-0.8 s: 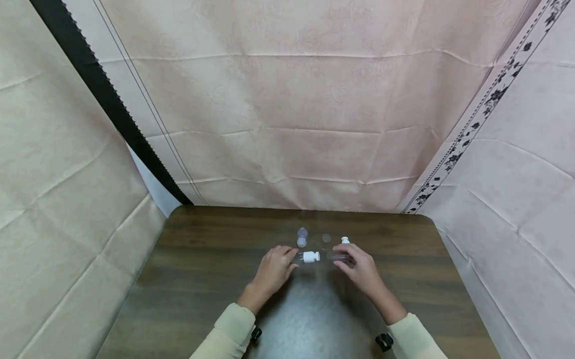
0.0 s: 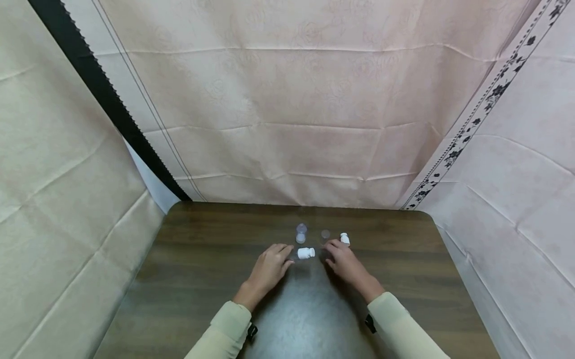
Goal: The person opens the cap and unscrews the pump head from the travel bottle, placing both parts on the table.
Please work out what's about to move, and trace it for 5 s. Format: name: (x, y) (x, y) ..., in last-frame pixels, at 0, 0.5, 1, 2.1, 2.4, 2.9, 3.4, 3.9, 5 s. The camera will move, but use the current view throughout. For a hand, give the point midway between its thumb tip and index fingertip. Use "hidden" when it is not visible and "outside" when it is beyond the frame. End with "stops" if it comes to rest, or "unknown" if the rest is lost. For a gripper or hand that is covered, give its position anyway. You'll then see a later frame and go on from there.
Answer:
white pump head: (305, 253) (306, 254) (309, 256) (324, 261) (324, 261) (325, 260) (327, 259) (328, 258) (330, 254)
clear travel bottle: (293, 254) (293, 256) (296, 257) (313, 261) stops
left hand: (292, 255) (292, 256) (295, 257) (310, 261) stops

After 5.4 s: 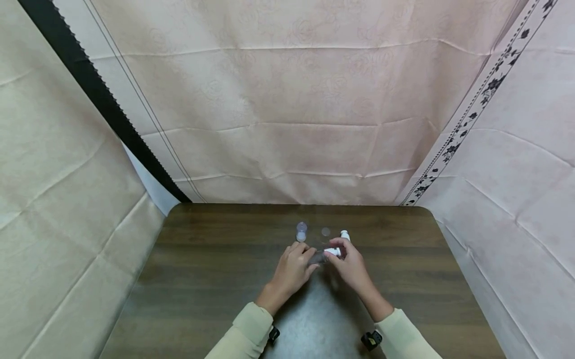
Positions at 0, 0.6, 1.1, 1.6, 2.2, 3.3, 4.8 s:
white pump head: (332, 252) (332, 253) (333, 248) (343, 245) (349, 252) (350, 259) (350, 259)
clear travel bottle: (317, 256) (317, 257) (318, 258) (312, 256) (310, 253) (310, 252) (301, 250)
left hand: (315, 259) (315, 259) (314, 260) (310, 257) (306, 255) (305, 254) (301, 248)
right hand: (325, 248) (325, 254) (330, 248) (340, 245) (346, 251) (346, 257) (345, 252)

